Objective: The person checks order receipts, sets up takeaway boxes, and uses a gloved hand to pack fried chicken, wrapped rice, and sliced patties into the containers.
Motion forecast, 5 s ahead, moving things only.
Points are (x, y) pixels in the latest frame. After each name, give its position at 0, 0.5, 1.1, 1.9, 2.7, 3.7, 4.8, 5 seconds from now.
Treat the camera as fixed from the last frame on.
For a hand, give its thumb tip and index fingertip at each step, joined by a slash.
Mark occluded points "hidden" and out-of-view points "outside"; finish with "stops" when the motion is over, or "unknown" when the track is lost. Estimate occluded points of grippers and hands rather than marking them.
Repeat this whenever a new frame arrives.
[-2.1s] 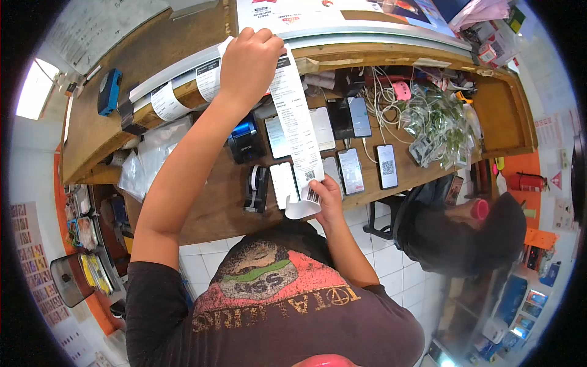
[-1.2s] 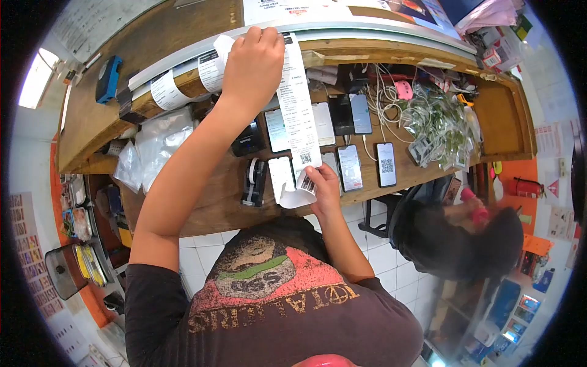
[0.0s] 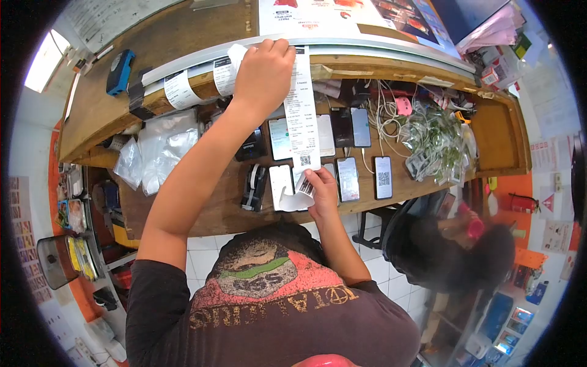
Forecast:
long receipt with QR code: (302, 110) (291, 80) hidden hidden hidden hidden hidden hidden
short white order ticket: (304, 186) (308, 187) (172, 318) outside outside hidden hidden hidden
longer white order ticket: hidden hidden (161, 356) outside outside hidden hidden hidden
left hand: (282, 64)/(286, 56) (265, 75)/(289, 46) (166, 321)/(149, 307) outside outside unknown
right hand: (306, 172)/(305, 166) (316, 171)/(318, 162) (174, 313)/(171, 307) outside outside unknown

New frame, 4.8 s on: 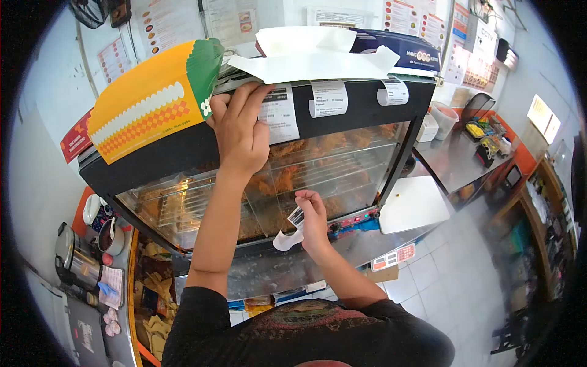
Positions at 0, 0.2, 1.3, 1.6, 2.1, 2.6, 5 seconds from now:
longer white order ticket: (291, 231) (291, 229) (247, 136) (244, 136) (246, 137) (239, 124) (239, 124)
left hand: (258, 123)/(268, 90) (259, 126)/(270, 91) (206, 138)/(209, 121) (222, 132)/(235, 103) (218, 129)/(234, 96) (90, 176)/(102, 133) (198, 57)/(207, 48)
right hand: (301, 198)/(300, 194) (304, 202)/(299, 194) (252, 148)/(251, 146) (247, 146)/(246, 143) (256, 171)/(256, 165) (271, 274)/(265, 262) (339, 284)/(332, 279)

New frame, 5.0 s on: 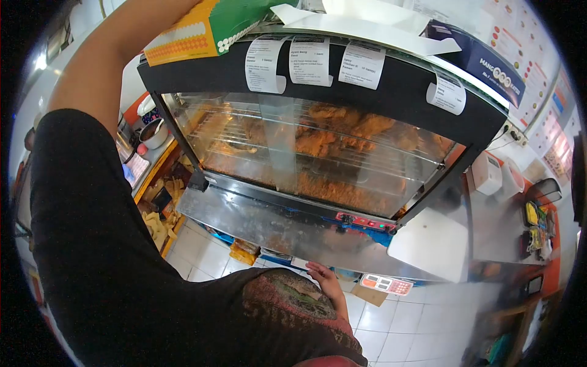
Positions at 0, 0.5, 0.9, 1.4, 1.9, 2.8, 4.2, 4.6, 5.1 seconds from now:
yellow and green takeaway box: hidden (223, 16) (224, 11) (94, 143) (215, 240) (256, 214) (289, 246) (284, 248) (283, 253)
left hand: (263, 1)/outside outside/(272, 3) outside (92, 210)/(100, 199) (209, 261)/(218, 263) (215, 243)/(212, 239) (282, 238)/(297, 237) (279, 246)/(292, 245) (269, 231)/(272, 227)
right hand: (311, 272)/(310, 263) (310, 275)/(307, 269) (316, 274)/(313, 269) (286, 239)/(281, 229) (207, 239)/(204, 227) (271, 225)/(281, 208) (292, 262)/(297, 260) (291, 258)/(297, 258) (316, 230)/(316, 228)

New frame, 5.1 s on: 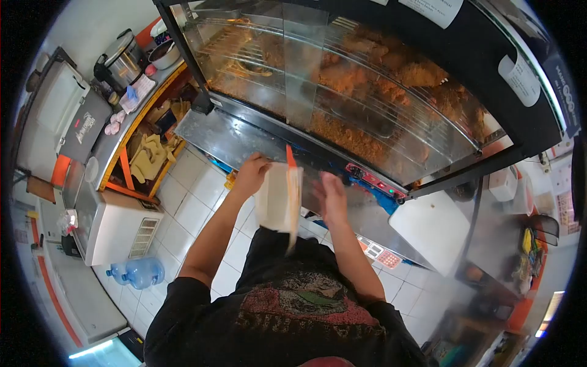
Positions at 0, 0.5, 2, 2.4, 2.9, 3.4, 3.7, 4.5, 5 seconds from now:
yellow and green takeaway box: (280, 195) (292, 157) (285, 163) (283, 148) stops
red and green takeaway box: hidden hidden outside hidden (140, 116) (128, 145) (138, 109) (145, 102) (138, 114)
left hand: (268, 168)/(272, 164) (102, 15)/(107, 15) unknown
right hand: (322, 178)/(323, 175) (335, 215)/(336, 213) (297, 189)/(304, 192) (289, 191)/(286, 197) (167, 140)/(162, 127) (163, 159)/(160, 156) (196, 130)/(203, 121) (171, 152)/(169, 133) (173, 140)/(171, 132)

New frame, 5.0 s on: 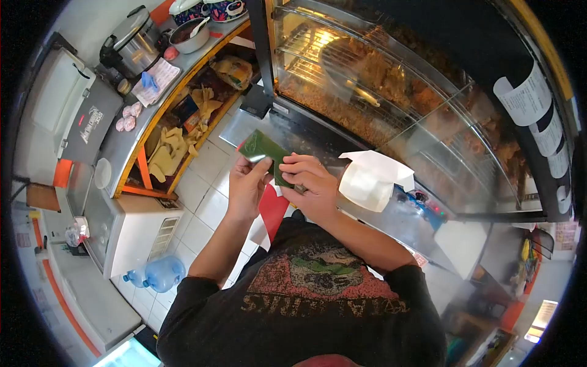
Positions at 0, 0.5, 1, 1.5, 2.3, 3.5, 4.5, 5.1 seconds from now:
yellow and green takeaway box: (372, 180) (372, 180) (383, 189) (396, 196) (397, 229) hidden hidden hidden
red and green takeaway box: (268, 174) (264, 167) (289, 178) (332, 153) (332, 153) hidden hidden hidden
left hand: (267, 158)/(265, 149) (284, 175)/(286, 170) (270, 149)/(272, 146) (337, 201)/(337, 197) (296, 210)/(297, 205) (418, 342)/(417, 339) outside outside
right hand: (283, 186)/(286, 178) (286, 175)/(294, 163) (337, 196)/(343, 185) (365, 212)/(368, 203) (304, 318)/(308, 298) outside outside outside

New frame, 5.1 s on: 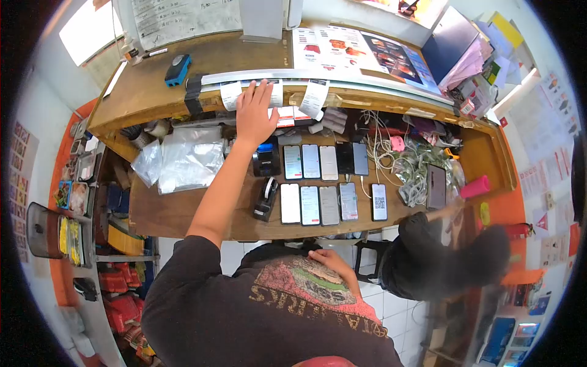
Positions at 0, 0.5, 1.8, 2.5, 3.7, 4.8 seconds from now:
curled white customer receipt: (230, 95) (230, 95) (229, 91) (281, 50) (380, 11) (397, 4)
left hand: (273, 109)/(271, 86) (271, 105)/(269, 84) (225, 105)/(224, 86) (211, 86)/(209, 74) (241, 64)/(236, 60) (247, 306)/(239, 304)
right hand: (310, 253)/(310, 260) (310, 230)/(309, 234) (263, 126)/(264, 118) (280, 62)/(293, 34) (379, 11)/(389, 5) (254, 171)/(245, 143)

